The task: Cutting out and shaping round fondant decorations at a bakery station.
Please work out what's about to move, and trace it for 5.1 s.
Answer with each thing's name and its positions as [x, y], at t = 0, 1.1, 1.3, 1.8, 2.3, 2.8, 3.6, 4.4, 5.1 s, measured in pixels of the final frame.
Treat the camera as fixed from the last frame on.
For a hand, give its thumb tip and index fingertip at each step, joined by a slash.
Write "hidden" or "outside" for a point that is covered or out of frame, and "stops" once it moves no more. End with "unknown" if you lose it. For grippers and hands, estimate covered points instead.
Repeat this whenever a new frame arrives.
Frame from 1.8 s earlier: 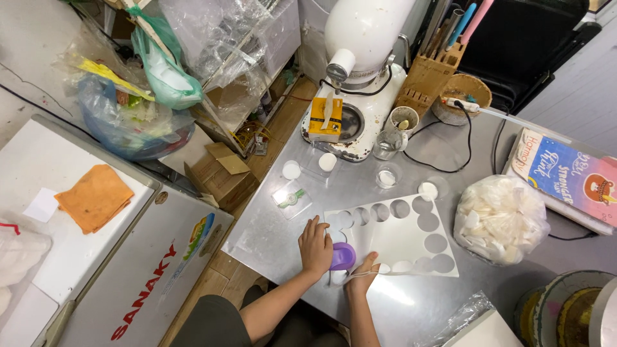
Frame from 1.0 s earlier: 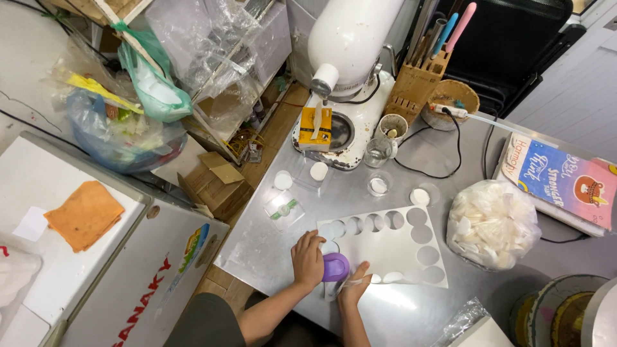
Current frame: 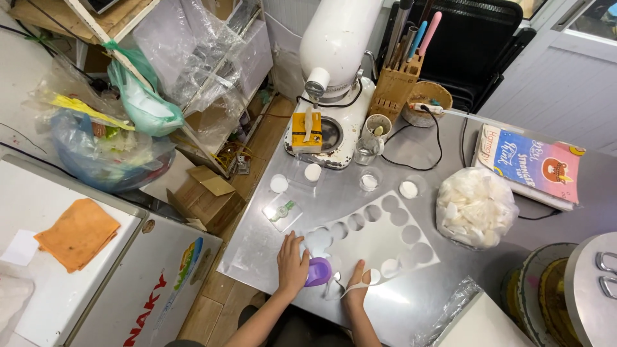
purple circle punch: [316, 272] [330, 283] [331, 282] [308, 277] [303, 270] [303, 270] [300, 268] [276, 252] [258, 244]
white sheet with round holes: [372, 242] [397, 250] [402, 249] [426, 243] [399, 260] [428, 272] [403, 265] [397, 263] [381, 252]
left hand: [306, 251]/[300, 237] [333, 299]/[342, 275] [333, 299]/[342, 276] [315, 295]/[321, 271] [363, 256]/[357, 225] [395, 269]/[390, 262] [301, 287]/[305, 253] [277, 244]/[269, 237] [239, 235]/[254, 236]
right hand: [364, 260]/[356, 267] [382, 258]/[376, 257] [385, 258]/[383, 255] [412, 253]/[409, 247] [401, 264]/[388, 264] [437, 299]/[434, 301] [435, 285]/[436, 286] [432, 257]/[429, 252] [285, 238]/[282, 233]

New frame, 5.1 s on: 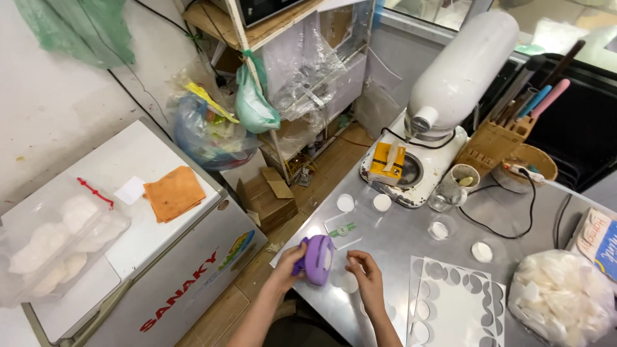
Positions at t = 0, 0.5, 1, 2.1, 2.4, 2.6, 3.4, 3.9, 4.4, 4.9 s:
purple circle punch: [317, 259] [343, 260] [343, 263] [312, 258] [289, 255] [297, 252] [331, 256] [334, 259] [339, 265] [342, 268]
left hand: [303, 244]/[315, 250] [336, 240]/[337, 246] [341, 244]/[337, 252] [300, 241]/[313, 246] [282, 244]/[302, 244] [286, 242]/[307, 243] [314, 240]/[326, 240] [319, 243]/[331, 239] [327, 250]/[335, 242] [334, 255]/[342, 247]
right hand: [347, 263]/[346, 256] [355, 270]/[359, 250] [356, 274]/[357, 258] [380, 270]/[388, 258] [382, 270]/[387, 261] [379, 274]/[387, 263] [345, 267]/[339, 254] [348, 267]/[341, 255] [354, 271]/[345, 254] [356, 270]/[348, 260]

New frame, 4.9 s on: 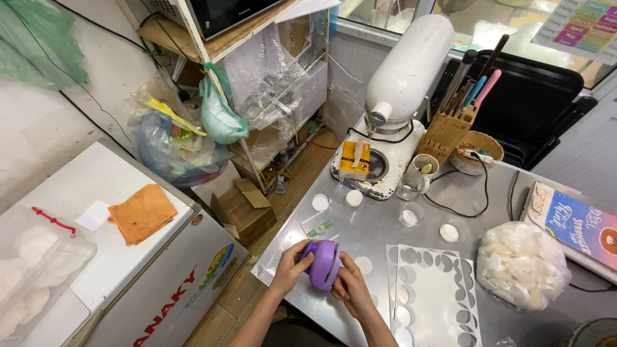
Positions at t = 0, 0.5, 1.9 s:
purple circle punch: [323, 265] [326, 266] [301, 262]
left hand: [313, 253]/[321, 245] [318, 254]/[325, 247] [313, 263]/[300, 246]
right hand: [337, 265]/[328, 257] [338, 269]/[332, 257] [388, 270]/[393, 253]

